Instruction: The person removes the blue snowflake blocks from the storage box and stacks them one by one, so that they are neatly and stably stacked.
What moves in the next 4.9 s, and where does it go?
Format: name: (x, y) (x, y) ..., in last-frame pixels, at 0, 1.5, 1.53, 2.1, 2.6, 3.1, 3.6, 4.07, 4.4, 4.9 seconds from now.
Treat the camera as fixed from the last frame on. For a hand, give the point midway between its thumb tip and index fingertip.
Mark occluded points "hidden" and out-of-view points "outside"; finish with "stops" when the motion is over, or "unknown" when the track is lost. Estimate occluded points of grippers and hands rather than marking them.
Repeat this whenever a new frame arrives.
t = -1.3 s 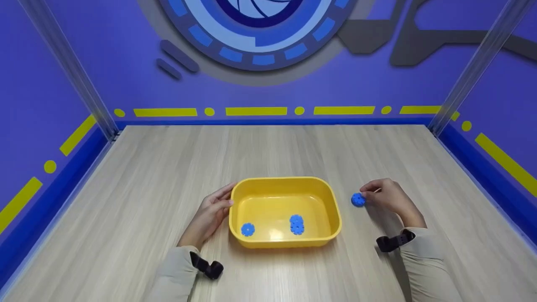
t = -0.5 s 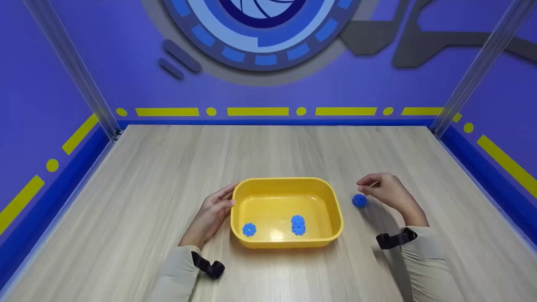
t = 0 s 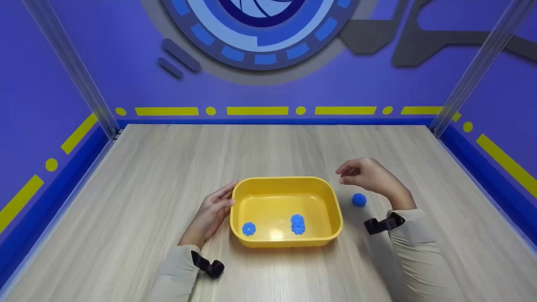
blue snowflake block: (249, 228) (249, 228) (249, 228) (249, 228) (249, 228) (251, 222) (258, 216) (265, 211) (272, 204) (284, 197)
right hand: (341, 181) (261, 212) (260, 213) (253, 226) (254, 228) (256, 221) (262, 216) (269, 208) (276, 203) (288, 197)

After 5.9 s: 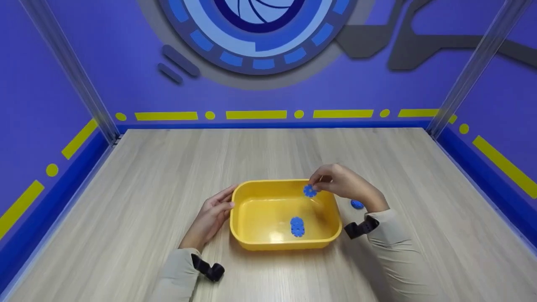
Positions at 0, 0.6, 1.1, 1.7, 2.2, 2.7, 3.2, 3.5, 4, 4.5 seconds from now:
blue snowflake block: (310, 190) (332, 188) (342, 192) (354, 196) (357, 197) stops
right hand: (315, 190) (338, 188) (348, 192) (359, 194) (362, 195) (365, 197) (367, 197) (365, 194) (353, 191) (338, 191)

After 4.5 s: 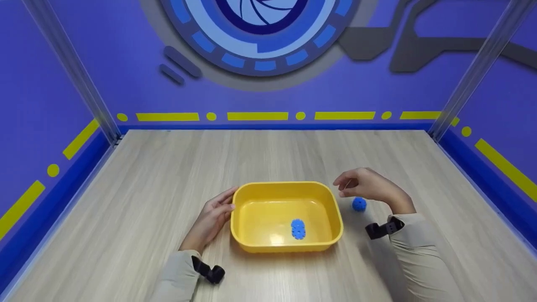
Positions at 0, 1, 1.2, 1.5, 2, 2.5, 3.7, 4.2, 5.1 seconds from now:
blue snowflake block: (298, 225) (298, 225) (298, 225) (298, 225) (297, 226) (293, 221) (292, 215) (294, 208) (312, 190)
right hand: (339, 193) (303, 207) (299, 214) (297, 222) (297, 224) (294, 218) (295, 214) (300, 206) (316, 189)

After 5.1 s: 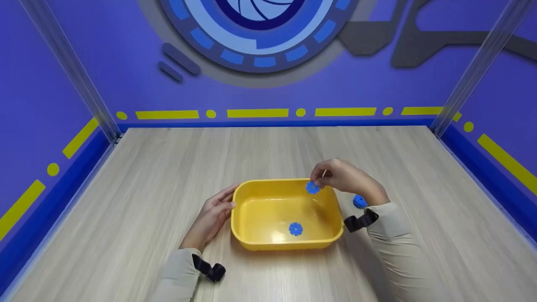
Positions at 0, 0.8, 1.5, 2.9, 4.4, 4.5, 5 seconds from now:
blue snowflake block: (313, 187) (338, 183) (355, 192) (360, 198) stops
right hand: (317, 186) (344, 184) (359, 191) (368, 196) (323, 191) (317, 195) (298, 217)

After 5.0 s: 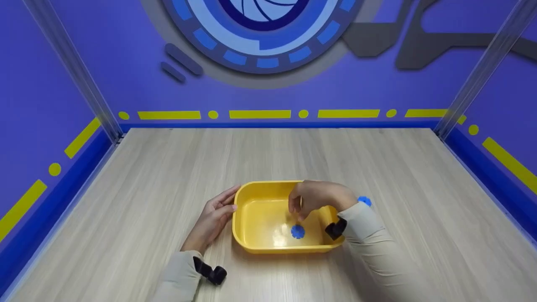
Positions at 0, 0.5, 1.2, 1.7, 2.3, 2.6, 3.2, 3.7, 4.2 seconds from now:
blue snowflake block: (298, 232) (297, 232) (292, 225) (292, 224) (291, 223) (290, 221) (293, 211) (300, 198) (315, 190)
right hand: (300, 220) (296, 233) (294, 228) (295, 229) (295, 224) (295, 221) (296, 211) (304, 198) (319, 190)

